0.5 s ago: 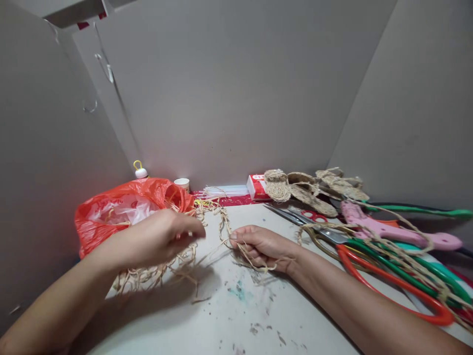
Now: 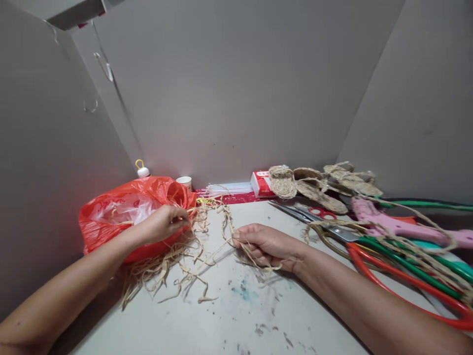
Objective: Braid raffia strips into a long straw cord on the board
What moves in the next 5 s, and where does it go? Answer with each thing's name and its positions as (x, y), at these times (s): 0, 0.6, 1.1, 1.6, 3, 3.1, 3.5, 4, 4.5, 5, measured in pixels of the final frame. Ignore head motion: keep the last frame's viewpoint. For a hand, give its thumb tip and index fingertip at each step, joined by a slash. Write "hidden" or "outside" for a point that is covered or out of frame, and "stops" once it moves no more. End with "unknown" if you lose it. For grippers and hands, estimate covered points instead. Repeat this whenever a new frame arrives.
long raffia strip: (197, 279) (197, 279) (197, 279) (197, 279) hidden hidden (198, 274) (213, 277) (209, 267) (205, 274)
left hand: (188, 224)/(188, 229) (177, 235)/(181, 226) (183, 225)/(183, 230) (169, 222)/(163, 231) (223, 286)/(222, 291) (221, 283)/(222, 291) (221, 241)/(219, 246) (229, 244)/(224, 244) (232, 246)/(226, 242) (229, 249)/(225, 245)

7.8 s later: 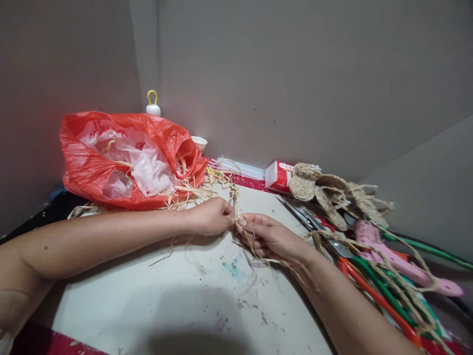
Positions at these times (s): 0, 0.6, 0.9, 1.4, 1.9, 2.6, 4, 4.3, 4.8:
left hand: (232, 222)/(231, 231) (240, 224)/(236, 229) (240, 223)/(236, 228) (244, 221)/(234, 223) (240, 213)/(233, 220) (240, 217)/(238, 228) (240, 235)/(237, 231) (238, 205)/(240, 207) (235, 218)/(232, 228)
right hand: (237, 220)/(244, 231) (237, 226)/(243, 239) (237, 228)/(241, 243) (234, 240)/(233, 245) (255, 209)/(255, 219) (238, 218)/(249, 231) (229, 217)/(241, 235) (235, 215)/(243, 227) (236, 219)/(247, 231)

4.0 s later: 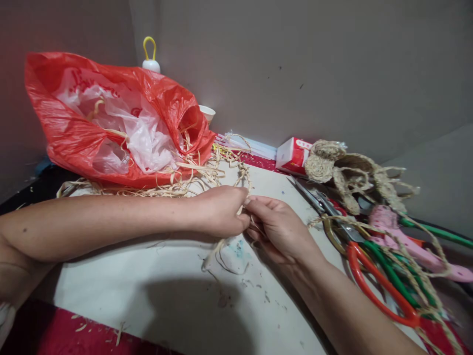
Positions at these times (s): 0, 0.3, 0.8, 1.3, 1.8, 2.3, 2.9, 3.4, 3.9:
left hand: (248, 217)/(245, 212) (250, 183)/(252, 186) (245, 198)/(241, 209) unknown
right hand: (238, 197)/(251, 216) (246, 195)/(254, 208) (247, 200)/(258, 212) (246, 204)/(246, 214) (243, 208)/(247, 216) (246, 206)/(246, 217) (247, 210)/(249, 226) (246, 218)/(245, 229) (246, 253)/(277, 281)

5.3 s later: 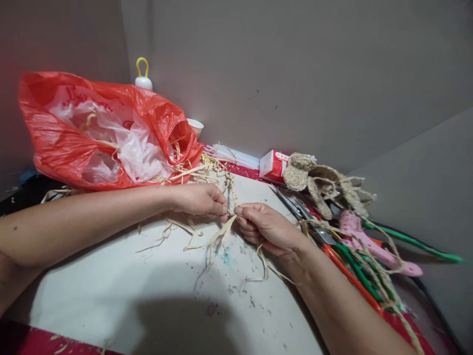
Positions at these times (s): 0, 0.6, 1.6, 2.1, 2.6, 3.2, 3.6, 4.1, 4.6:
folded raffia strip: hidden (182, 228) (182, 228) (186, 231) (181, 233) (170, 211) (192, 219) (180, 212) (180, 212)
left hand: (233, 215)/(224, 222) (203, 175)/(191, 180) (228, 116)/(217, 136) (222, 226)/(193, 234) (188, 202)/(175, 210) (189, 207)/(181, 207) (220, 209)/(204, 204) (189, 188)/(200, 188) (200, 162)/(198, 167)

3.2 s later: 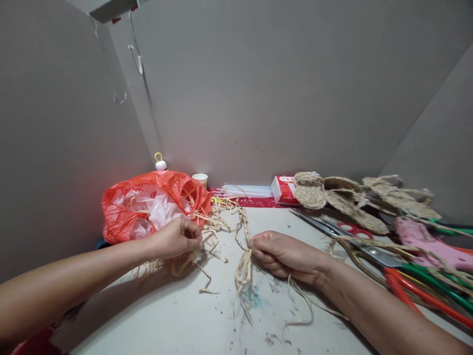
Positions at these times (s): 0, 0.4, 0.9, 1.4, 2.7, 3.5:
folded raffia strip: (194, 254) (208, 258) (199, 253) (199, 253) hidden hidden
left hand: (204, 248)/(198, 248) (223, 244)/(214, 242) (202, 231)/(212, 230) (208, 209)/(207, 213) (223, 239)/(233, 233) (249, 250)/(245, 256)

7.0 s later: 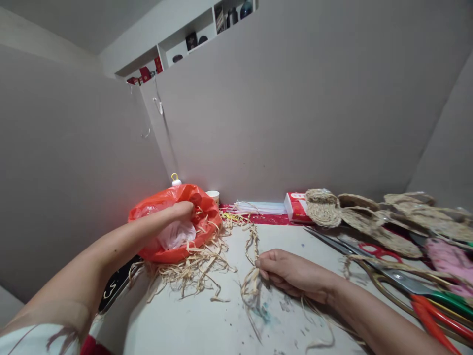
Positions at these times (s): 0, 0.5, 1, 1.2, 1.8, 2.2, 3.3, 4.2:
tangled bunch of raffia strips: hidden (196, 222) (195, 228) (195, 228) (195, 228) (195, 228) (195, 228) (185, 210)

